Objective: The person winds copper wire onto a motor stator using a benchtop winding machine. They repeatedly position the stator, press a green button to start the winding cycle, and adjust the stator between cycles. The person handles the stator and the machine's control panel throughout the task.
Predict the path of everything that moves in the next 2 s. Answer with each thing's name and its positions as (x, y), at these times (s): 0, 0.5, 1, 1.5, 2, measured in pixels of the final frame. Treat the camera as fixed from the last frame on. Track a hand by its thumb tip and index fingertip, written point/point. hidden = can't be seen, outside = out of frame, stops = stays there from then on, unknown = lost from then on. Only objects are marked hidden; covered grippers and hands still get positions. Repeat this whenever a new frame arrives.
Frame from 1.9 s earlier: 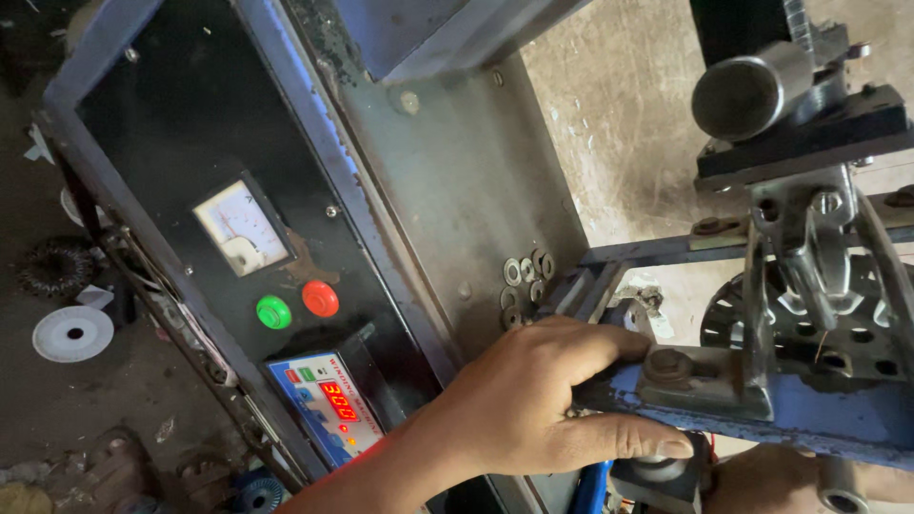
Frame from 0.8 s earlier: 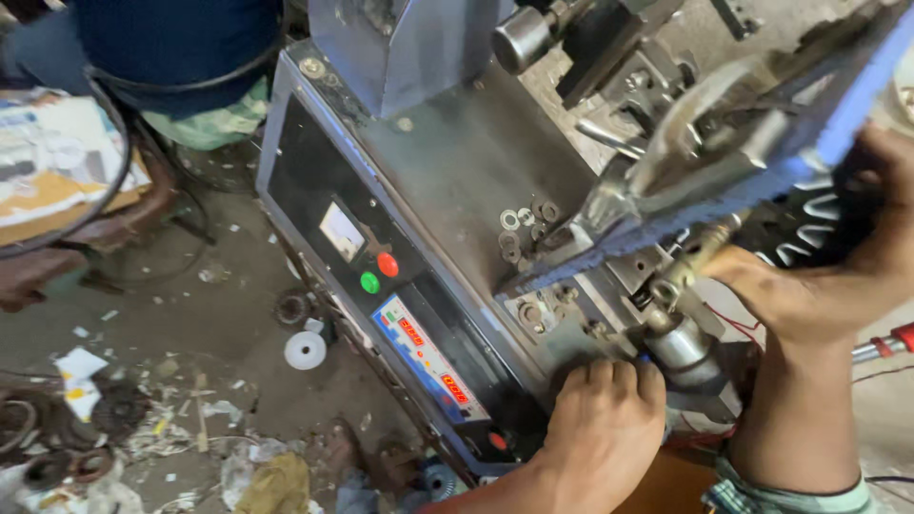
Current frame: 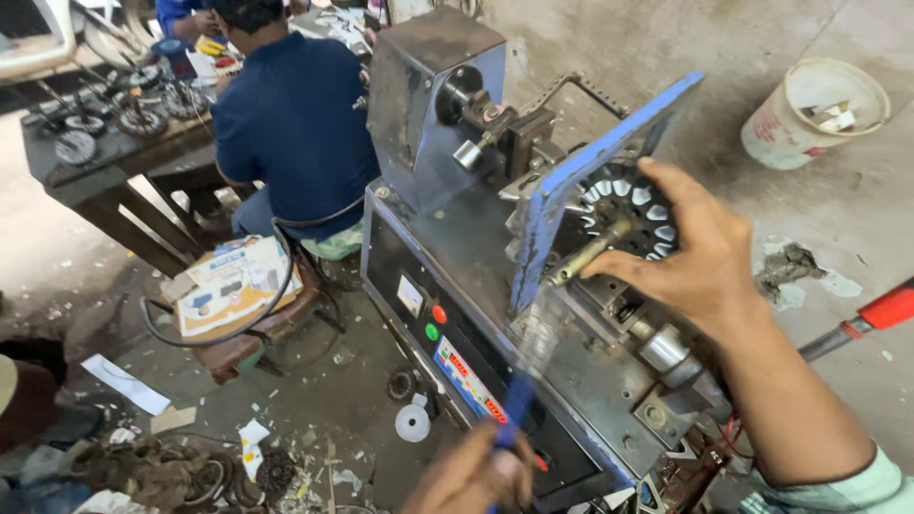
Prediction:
blue-handled screwdriver: (520, 393) (604, 266) (576, 266) (560, 298) (549, 332)
left hand: (525, 464)/(535, 461) (620, 236)/(621, 213) (610, 240)/(605, 221) (606, 250)/(603, 235) (590, 309)/(573, 282)
right hand: (598, 273)/(659, 182) (597, 246)/(644, 168) (588, 258)/(638, 168) stops

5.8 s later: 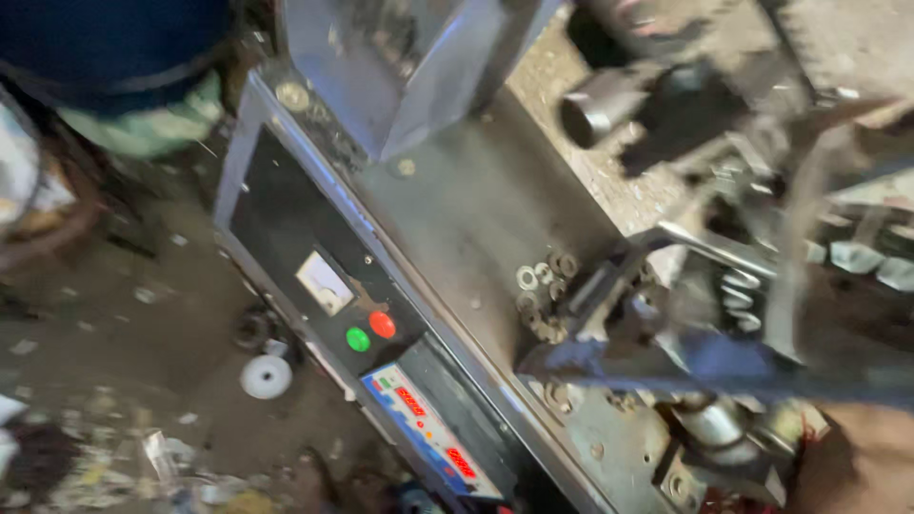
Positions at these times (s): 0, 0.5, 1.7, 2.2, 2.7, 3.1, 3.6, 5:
black slotted motor stator with shaft: (814, 271) (805, 308) hidden hidden hidden (776, 287) (806, 304) (792, 288)
blue-handled screwdriver: hidden (583, 511) (653, 456) stops
left hand: (270, 463)/(252, 445) outside/(519, 510) (413, 434)/(375, 390) (409, 421)/(383, 385) (385, 339)/(363, 304) (395, 341)/(354, 299) (385, 345)/(353, 306) (645, 242)/(698, 258)
right hand: (737, 379)/(909, 254) (705, 351)/(913, 239) unknown

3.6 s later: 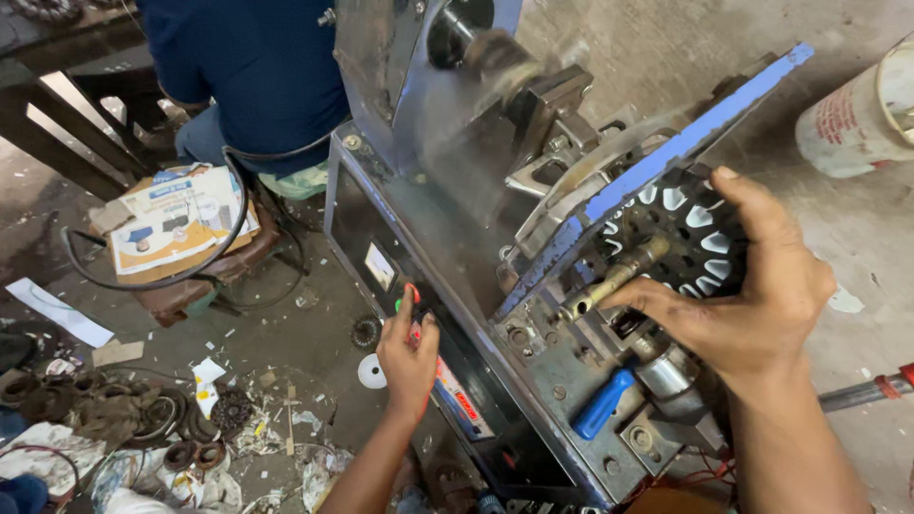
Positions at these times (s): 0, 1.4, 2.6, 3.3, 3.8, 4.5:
black slotted motor stator with shaft: (664, 243) (668, 235) (699, 236) stops
left hand: (430, 320)/(407, 288) (606, 220)/(663, 233) (643, 227)/(668, 227) (627, 227)/(653, 217) (622, 226)/(656, 221) (642, 233)/(656, 220)
right hand: (603, 286)/(722, 174) (611, 274)/(733, 172) (639, 309)/(771, 182) (639, 306)/(767, 189) (640, 311)/(773, 181) (641, 315)/(778, 182)

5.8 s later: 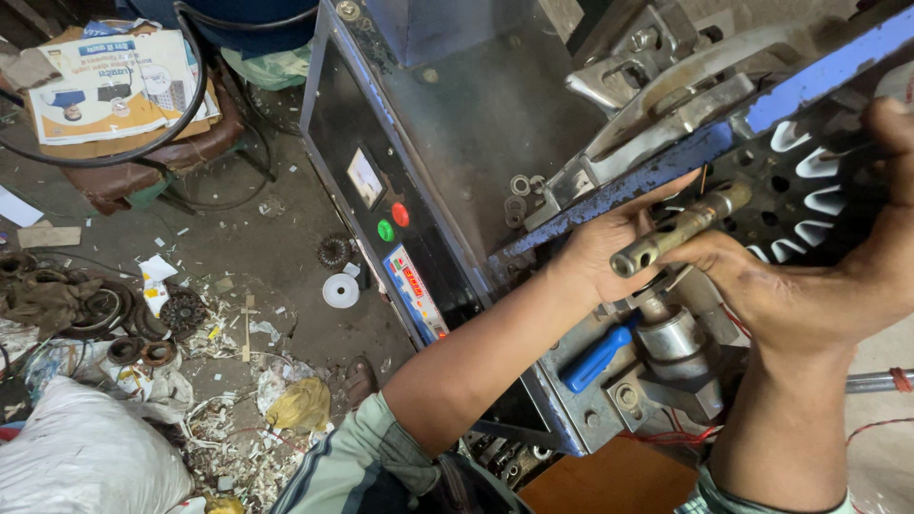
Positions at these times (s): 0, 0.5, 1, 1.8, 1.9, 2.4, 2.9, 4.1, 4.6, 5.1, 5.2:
black slotted motor stator with shaft: (754, 190) (756, 189) (758, 189) (757, 191) (757, 191) (756, 189) (756, 190) (730, 173) stops
left hand: (675, 184)/(693, 164) (651, 179)/(687, 182) (647, 187)/(671, 184) (650, 186)/(692, 180) (651, 187)/(693, 178) (647, 185)/(685, 184) (648, 185)/(680, 187) outside outside outside outside
right hand: (664, 267)/(872, 134) (660, 267)/(876, 135) (667, 272)/(881, 137) (665, 276)/(876, 139) (666, 276)/(877, 140) (668, 262)/(882, 134) (666, 261)/(883, 134) (653, 213)/(837, 109) (663, 204)/(840, 87) (658, 214)/(832, 98) (659, 212)/(832, 96)

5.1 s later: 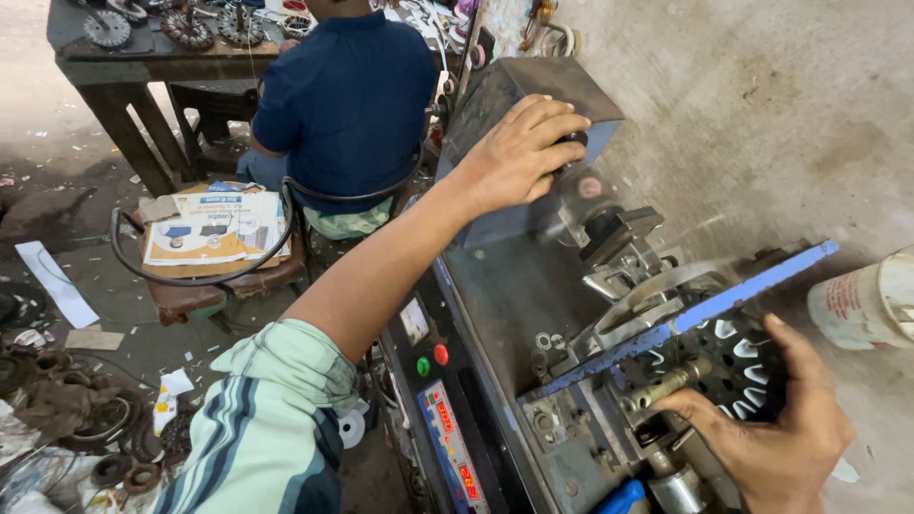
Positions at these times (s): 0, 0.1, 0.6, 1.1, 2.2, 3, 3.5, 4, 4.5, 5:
black slotted motor stator with shaft: (710, 366) (711, 366) (705, 369) (707, 370) (704, 356) (704, 357) (695, 409) (693, 428) stops
perforated metal winding arm on rotating hub: hidden hidden hidden hidden (707, 165) (521, 241) stops
left hand: (549, 178)/(577, 153) (549, 175)/(578, 153) (547, 181)/(598, 127) (549, 180)/(575, 158) (755, 122)/(717, 152) (678, 392)/(647, 319) (664, 408)/(673, 383) (679, 419)/(674, 405) (679, 425)/(678, 398) (672, 419)/(673, 401)
right hand: (659, 390)/(767, 323) (660, 389)/(767, 321) (659, 394)/(765, 328) (657, 401)/(769, 334) (650, 383)/(760, 309) (718, 348)/(758, 300) (700, 425)/(770, 406) (698, 450)/(766, 409) (709, 444)/(769, 424) (704, 447)/(773, 412)

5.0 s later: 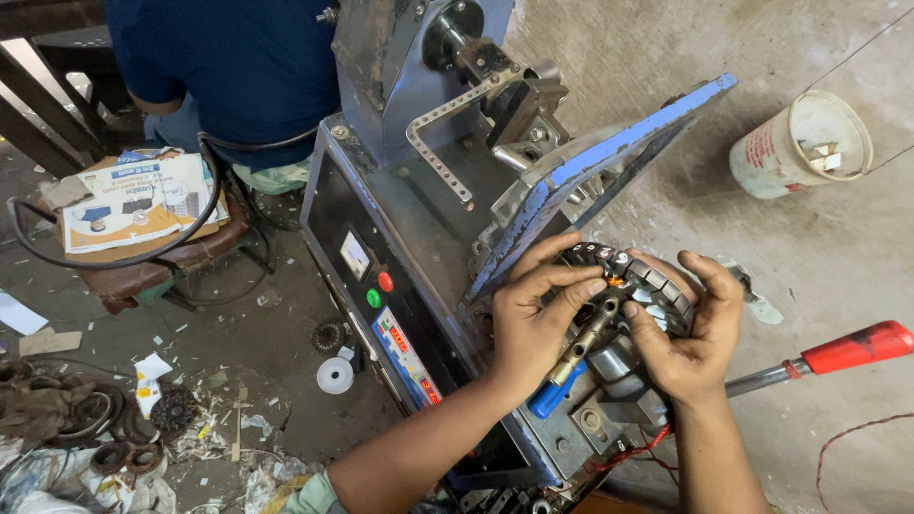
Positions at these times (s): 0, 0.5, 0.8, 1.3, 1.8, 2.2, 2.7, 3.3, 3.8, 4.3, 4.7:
black slotted motor stator with shaft: (620, 293) (622, 291) (623, 285) (623, 275) (655, 249) (661, 254) (658, 257) (649, 240) (653, 230) (637, 227) (632, 229)
left hand: (595, 287)/(596, 270) (608, 285)/(600, 275) (610, 284)/(602, 273) (600, 270)/(594, 261) (592, 231)/(609, 215) (608, 228)/(620, 216) (578, 236)/(588, 215) (574, 224)/(592, 205) (582, 224)/(597, 209) (563, 306)/(579, 296) (472, 229)/(470, 203)
right hand: (629, 308)/(685, 261) (634, 305)/(679, 274) (634, 295)/(682, 265) (631, 284)/(666, 244) (675, 242)/(720, 194) (678, 246)/(721, 207) (670, 248)/(716, 206) (653, 220)/(687, 175) (651, 211)/(684, 159) (640, 207)/(676, 159) (639, 208)/(674, 164)

